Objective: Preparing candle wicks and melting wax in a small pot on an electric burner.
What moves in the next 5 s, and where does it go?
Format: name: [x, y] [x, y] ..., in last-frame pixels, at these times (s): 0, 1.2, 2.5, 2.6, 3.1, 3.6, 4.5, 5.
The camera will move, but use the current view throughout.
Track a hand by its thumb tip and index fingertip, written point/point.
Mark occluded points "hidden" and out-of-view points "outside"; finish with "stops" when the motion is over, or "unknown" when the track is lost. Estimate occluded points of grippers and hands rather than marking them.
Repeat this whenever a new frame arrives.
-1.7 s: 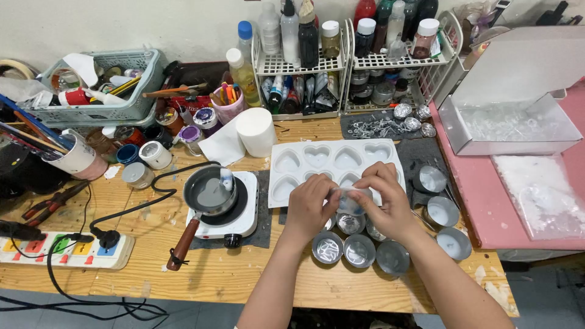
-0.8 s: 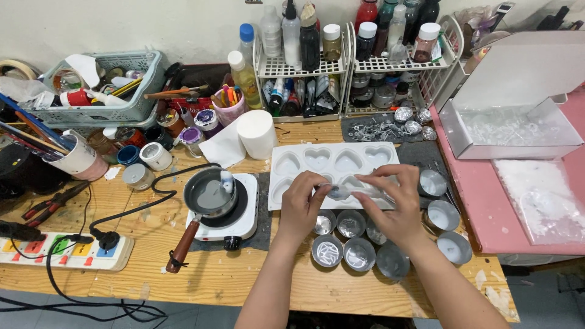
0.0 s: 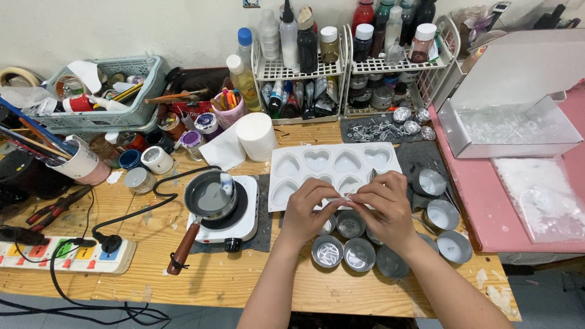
soft blue-white wax piece: [342, 199] [336, 191] [332, 188] [332, 188] [333, 181] [342, 184] [355, 170] [354, 175]
left hand: [344, 201]/[337, 195] [319, 181]/[320, 182] [321, 177]/[322, 182] [323, 176]/[323, 182] [320, 174]/[323, 172] [335, 187]/[331, 180] [335, 203]/[339, 195] [344, 203]/[335, 184]
right hand: [347, 205]/[351, 196] [364, 195]/[366, 181] [228, 194]/[224, 189] [224, 193]/[218, 187] [348, 152]/[348, 144] [352, 191]/[350, 178] [356, 191]/[354, 190] [352, 199]/[353, 192]

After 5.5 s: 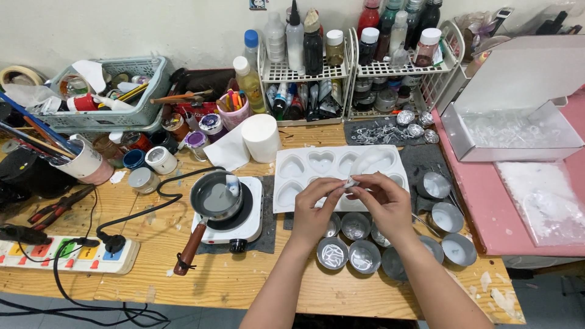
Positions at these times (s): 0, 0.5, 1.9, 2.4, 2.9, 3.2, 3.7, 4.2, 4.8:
soft blue-white wax piece: [358, 175] [353, 183] [349, 171] [345, 180] [338, 185] [336, 186] [336, 186] [338, 185] [344, 186]
left hand: [342, 191]/[344, 181] [337, 190]/[341, 189] [355, 198]/[348, 179] [346, 189]/[342, 185] [342, 187]/[339, 183] [341, 186]/[338, 185] [342, 190]/[342, 185] [340, 188]/[338, 182] [342, 193]/[341, 190]

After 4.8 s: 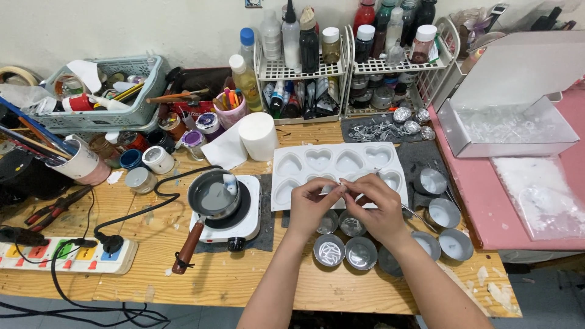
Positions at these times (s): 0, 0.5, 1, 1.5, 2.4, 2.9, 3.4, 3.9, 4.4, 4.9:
soft blue-white wax piece: [342, 185] [346, 181] [346, 183] [342, 185] [338, 181] [330, 179] [328, 179] [327, 179] [324, 177] [321, 177]
left hand: [340, 192]/[339, 188] [340, 190]/[338, 188] [341, 190]/[340, 187] [346, 194]/[342, 181] [344, 196]/[338, 184] [340, 194]/[335, 183] [338, 193]/[333, 181] [337, 191]/[332, 181] [335, 189]/[329, 180] [330, 187]/[326, 177]
right hand: [344, 195]/[342, 180] [343, 197]/[343, 183] [343, 197]/[344, 184] [355, 189]/[348, 179] [347, 192]/[350, 183] [347, 192]/[349, 184] [345, 194]/[347, 186] [345, 196]/[347, 190] [345, 199]/[346, 195] [345, 200]/[346, 196]

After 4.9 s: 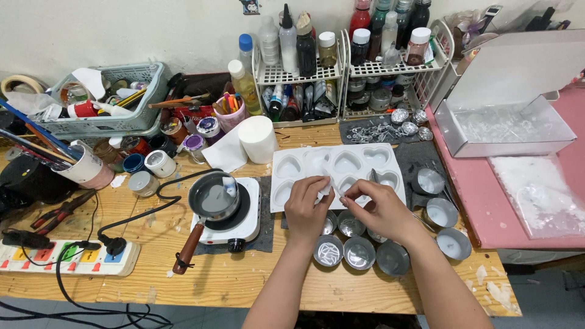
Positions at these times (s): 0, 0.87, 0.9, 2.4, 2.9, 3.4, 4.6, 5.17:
soft blue-white wax piece: [321, 179] [307, 178] [306, 178] [336, 182] [344, 185] [344, 187] [335, 200] [342, 207]
left hand: [330, 189]/[326, 179] [313, 179]/[308, 172] [313, 179]/[308, 172] [321, 178]/[317, 163] [320, 188]/[315, 161] [349, 205]/[334, 169] [344, 195]/[339, 200] [345, 204]/[341, 212]
right hand: [345, 202]/[346, 198] [350, 210]/[347, 199] [350, 210]/[348, 199] [362, 190]/[356, 183] [370, 182]/[362, 181] [365, 190]/[363, 182] [345, 201]/[339, 181] [349, 215]/[344, 216]

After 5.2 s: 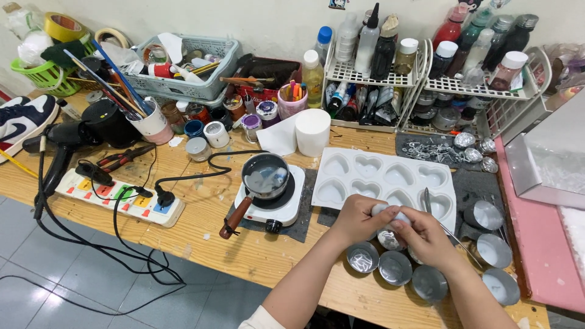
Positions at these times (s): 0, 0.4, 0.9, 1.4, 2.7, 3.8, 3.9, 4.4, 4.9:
soft blue-white wax piece: [390, 214] [394, 217] [400, 196] [377, 191] [383, 192] [380, 188] hidden hidden hidden
metal tweezers: [503, 226] [503, 226] [503, 226] hidden [554, 200] [364, 148] [329, 150] [263, 154] [264, 152]
left hand: [398, 211]/[390, 218] [390, 200]/[389, 224] [411, 211]/[404, 180] [390, 190]/[390, 192] [386, 204]/[385, 179] [381, 193]/[377, 185] [382, 196]/[374, 185] [378, 191]/[374, 180] [377, 193]/[373, 182]
right hand: [395, 224]/[388, 224] [395, 225]/[392, 222] [410, 208]/[405, 203] [476, 226]/[485, 220] [555, 220]/[573, 219] [369, 151]/[374, 144] [339, 157]/[341, 148] [271, 167]/[270, 155] [268, 163]/[270, 153]

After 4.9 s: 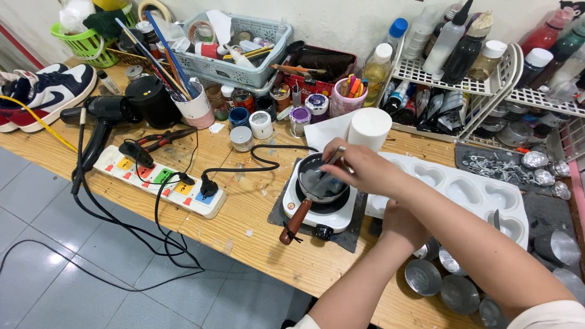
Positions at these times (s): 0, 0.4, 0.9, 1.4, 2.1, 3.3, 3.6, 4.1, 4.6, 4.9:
metal tweezers: [334, 160] [345, 150] [370, 152] [368, 147] [354, 157] [344, 157] [345, 161] [335, 167] stops
round white wax disc: [320, 182] [317, 178] [337, 179] [329, 185] [326, 183] [318, 181] [320, 179] [319, 179] hidden hidden
left hand: [433, 214]/[428, 200] [434, 217]/[426, 205] [439, 218]/[423, 211] [440, 219]/[432, 207] [441, 219]/[430, 200] [435, 215]/[429, 197] [441, 220]/[427, 206] [437, 216]/[433, 198] stops
right hand: [324, 169]/[327, 158] [336, 160]/[338, 151] [362, 160]/[365, 150] [362, 153]/[368, 144] [346, 164]/[352, 154] [338, 161]/[346, 148] [346, 158]/[349, 154] [336, 166]/[337, 162] [334, 170]/[337, 165] [332, 171]/[336, 167]

